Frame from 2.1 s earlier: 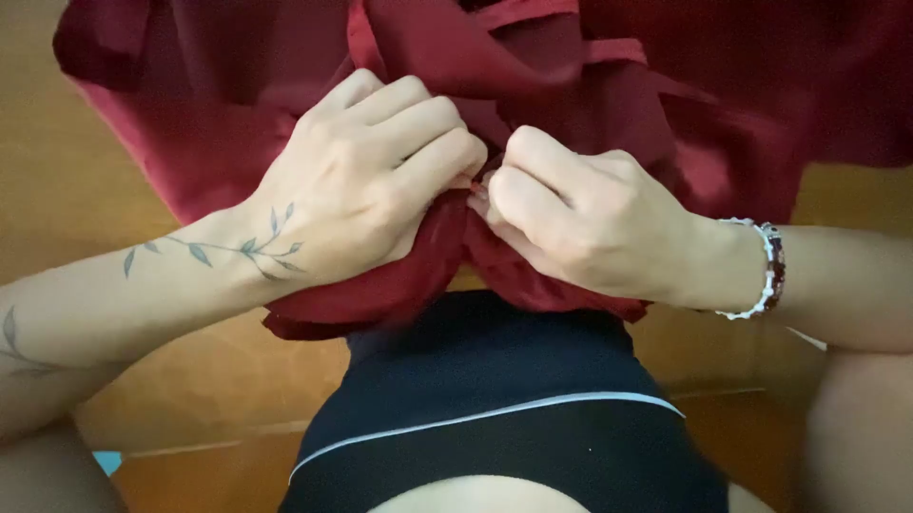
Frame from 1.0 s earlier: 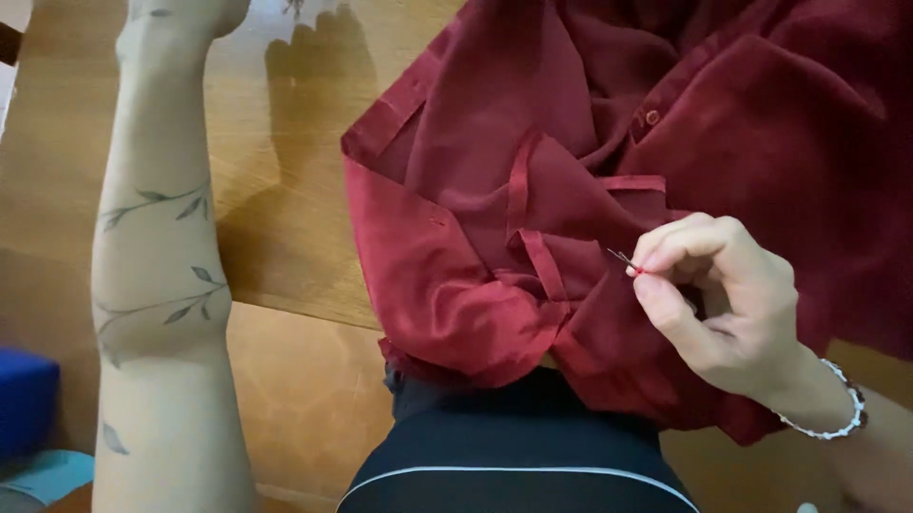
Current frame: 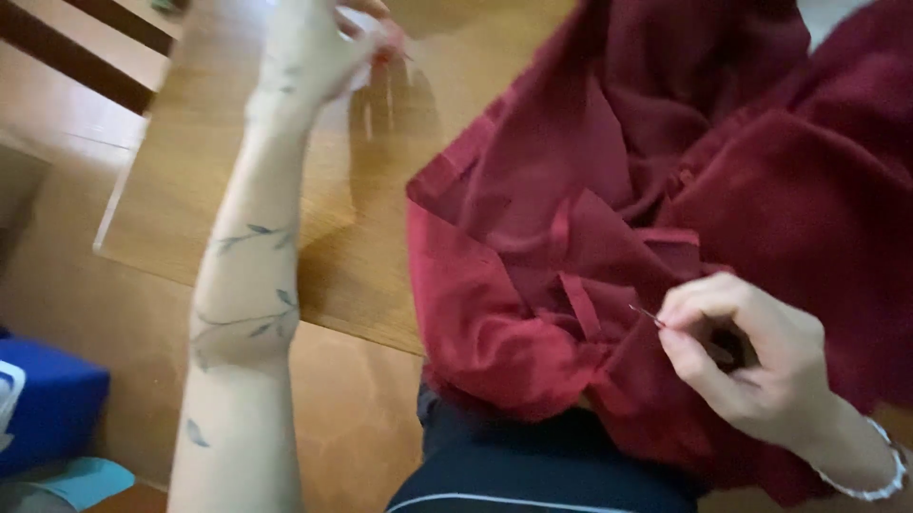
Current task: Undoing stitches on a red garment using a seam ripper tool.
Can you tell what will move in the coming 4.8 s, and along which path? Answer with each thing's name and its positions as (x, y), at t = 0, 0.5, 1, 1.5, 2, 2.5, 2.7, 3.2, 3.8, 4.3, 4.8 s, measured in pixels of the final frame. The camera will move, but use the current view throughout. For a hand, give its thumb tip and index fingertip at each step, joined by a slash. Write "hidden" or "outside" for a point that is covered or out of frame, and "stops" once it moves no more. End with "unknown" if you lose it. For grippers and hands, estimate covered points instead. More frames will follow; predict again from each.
red satin garment: (656, 242) (656, 242) (656, 242) (671, 247) (692, 252) (683, 265) (695, 262) (704, 255) (704, 241) (680, 245) (680, 248)
clump of red thread scraps: (388, 46) (425, 73) (437, 88) (437, 88) (437, 88) hidden hidden hidden hidden hidden hidden
left hand: (392, 39)/(388, 33) (426, 88)/(431, 82) (577, 385)/(560, 302) (617, 313)/(630, 311) (669, 268)/(648, 285) (723, 361)/(703, 326) (708, 297)/(703, 281) (607, 222)/(606, 182) (669, 296)/(657, 268) (666, 323)/(635, 275) (691, 337)/(679, 323)
right hand: (666, 327)/(674, 325) (660, 334)/(667, 339) (705, 310)/(699, 265) (673, 339)/(671, 281) (776, 303)/(747, 296) (780, 278)/(753, 286) (804, 234)/(863, 270) outside (896, 268)/(873, 276) (781, 296)/(758, 291) (714, 335)/(718, 315)

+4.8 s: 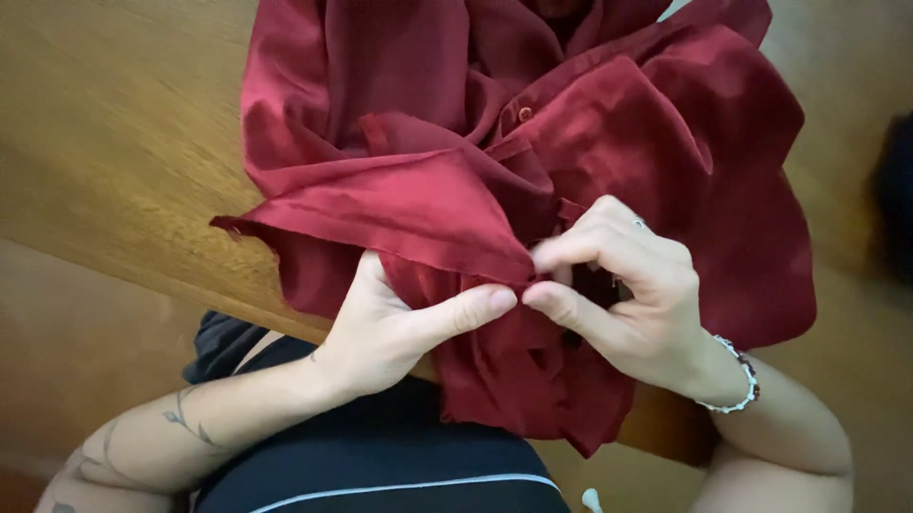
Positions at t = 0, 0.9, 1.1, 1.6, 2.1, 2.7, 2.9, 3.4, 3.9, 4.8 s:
red satin garment: (521, 192) (535, 197) (535, 198) (540, 203) (538, 204) (540, 205) (536, 205) (502, 210) (505, 212) (550, 221)
seam ripper with clear and red handle: hidden hidden hidden hidden hidden (611, 298) (596, 293) (637, 285) (683, 276) (647, 420)
left hand: (504, 294)/(495, 276) (478, 356)/(405, 275) (518, 336)/(519, 257) (529, 333)/(514, 258) (504, 312)/(512, 298) (536, 357)/(536, 318) (531, 348)/(524, 301) (528, 346)/(516, 307) (521, 326)/(527, 290) (549, 378)/(556, 330)
right hand: (527, 293)/(537, 271) (558, 258)/(564, 267) (534, 289)/(549, 296) (557, 247)/(559, 275) (515, 296)/(542, 278) (557, 304)/(561, 297) (545, 300)/(555, 268) (654, 283)/(604, 264) (749, 295)/(726, 261) (625, 421)/(673, 428)

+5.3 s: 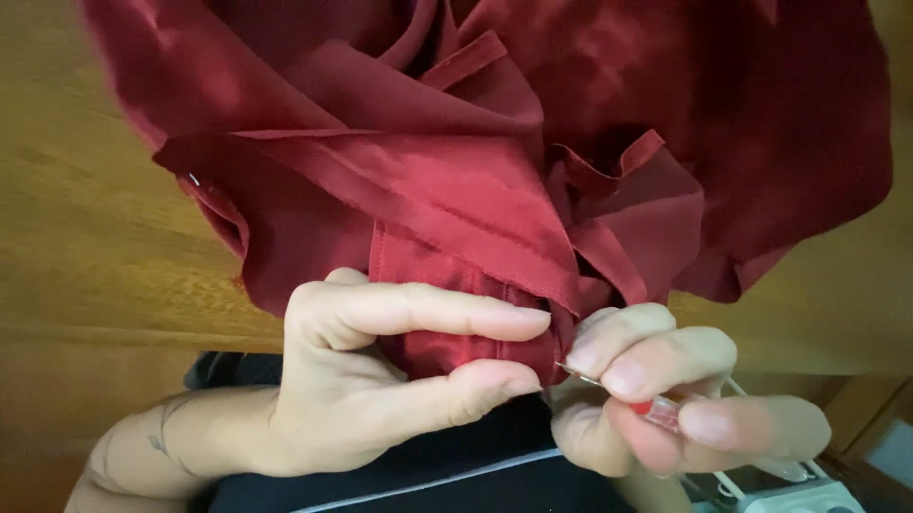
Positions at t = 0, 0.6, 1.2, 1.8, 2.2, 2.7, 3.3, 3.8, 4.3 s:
red satin garment: (492, 157) (492, 161) (497, 165) (501, 168) (500, 174) (499, 180) (514, 185) (508, 176) (510, 178)
seam ripper with clear and red handle: (659, 412) (662, 376) (655, 383) (645, 339) (631, 346) (624, 345) hidden hidden (673, 418)
left hand: (528, 386)/(531, 314) (530, 378)/(533, 319) (524, 373)/(530, 312) (540, 378)/(540, 326) (537, 366)/(531, 314) (548, 391)/(542, 335) (567, 399)/(566, 365) (558, 369)/(542, 338) (551, 370)/(534, 334)
right hand: (626, 408)/(692, 425) (643, 382)/(684, 377) (634, 364)/(691, 384) (653, 363)/(665, 333) (630, 372)/(644, 335) (655, 353)/(634, 315) (589, 312)/(596, 288) (716, 416)/(713, 373) (610, 409)/(707, 432)

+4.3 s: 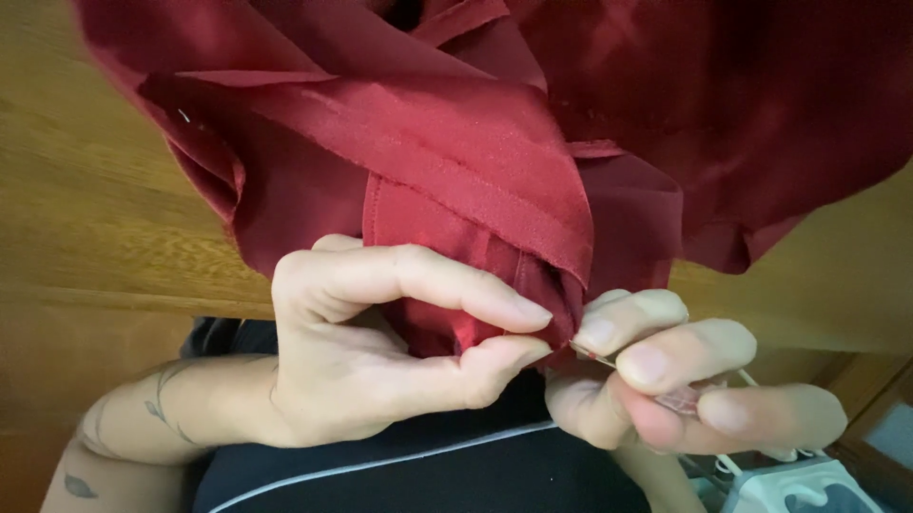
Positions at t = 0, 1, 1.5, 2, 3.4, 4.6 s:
red satin garment: (506, 135) (513, 142) (511, 143) (516, 144) stops
seam ripper with clear and red handle: (676, 399) (682, 367) (673, 393) (664, 383) (672, 374) (678, 352)
left hand: (547, 346)/(529, 307) (545, 352)/(531, 303) (540, 347)/(527, 291) (538, 342)/(528, 288) (539, 345)/(530, 285) (545, 336)/(536, 286)
right hand: (609, 388)/(712, 414) (648, 374)/(725, 368) (603, 399)/(709, 409) (612, 370)/(708, 402) (630, 384)/(719, 390) (641, 370)/(693, 351)

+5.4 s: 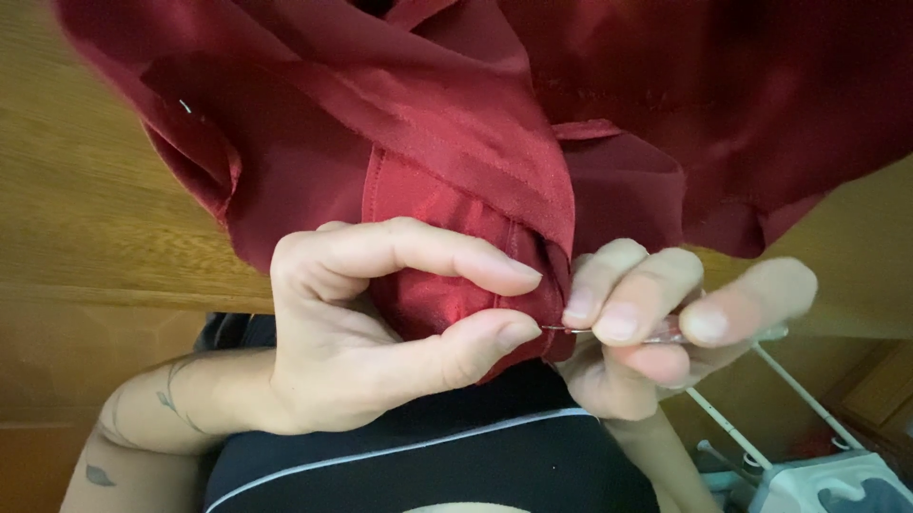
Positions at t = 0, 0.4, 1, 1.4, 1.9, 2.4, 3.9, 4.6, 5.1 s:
red satin garment: (492, 135) (500, 131) (491, 136) (494, 134) (514, 122) (546, 63) (498, 99) (498, 105) (490, 100)
seam ripper with clear and red handle: (662, 332) (662, 339) (672, 358) (670, 356) (667, 349) (671, 358) (628, 351) (597, 409) (582, 413)
left hand: (525, 330)/(516, 274) (529, 321)/(520, 270) (524, 323)/(512, 269) (527, 323)/(512, 272) (526, 317)/(517, 268) (525, 323)/(514, 277) (488, 312)/(464, 278) (480, 300)/(448, 273) (492, 313)/(425, 264)
right hand: (638, 358)/(704, 324) (668, 369)/(694, 321) (642, 379)/(718, 379) (634, 369)/(720, 379) (647, 361)/(708, 346) (652, 374)/(709, 359) (530, 319)/(541, 291) (508, 332)/(533, 317) (482, 325)/(519, 310)

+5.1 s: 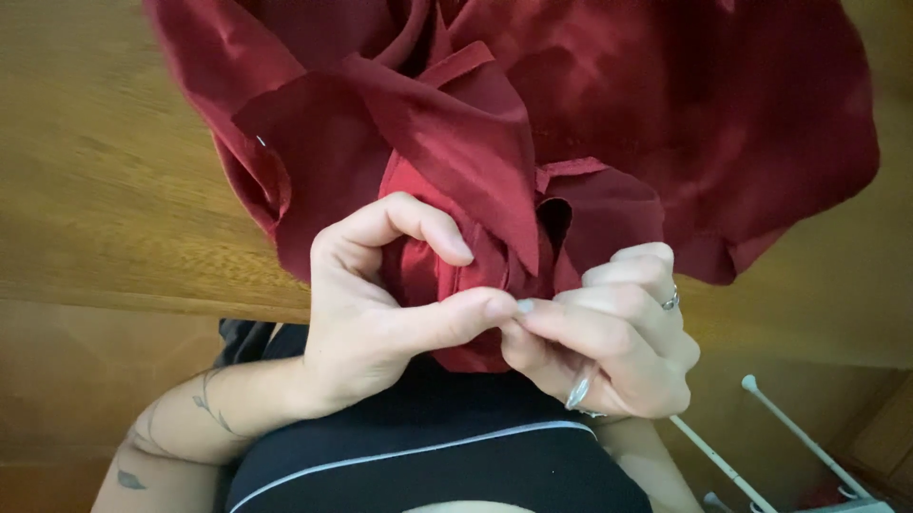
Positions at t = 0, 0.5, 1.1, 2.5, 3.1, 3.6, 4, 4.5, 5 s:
red satin garment: (506, 143) (504, 150) (501, 158) (498, 164) (499, 167) stops
seam ripper with clear and red handle: (581, 385) (594, 395) (618, 369) (644, 343) (645, 347) (642, 346) (648, 328) (647, 339) (640, 321)
left hand: (507, 303)/(456, 263) (497, 291)/(466, 267) (500, 295)/(458, 277) (509, 303)/(492, 263) (510, 305)/(494, 267) stops
right hand: (498, 314)/(528, 304) (516, 322)/(544, 311) (536, 314)/(555, 305) (582, 335)/(675, 336) (577, 348)/(675, 336) (579, 348)/(677, 342) (589, 329)/(682, 315) (571, 344)/(685, 329) (590, 319)/(669, 314)

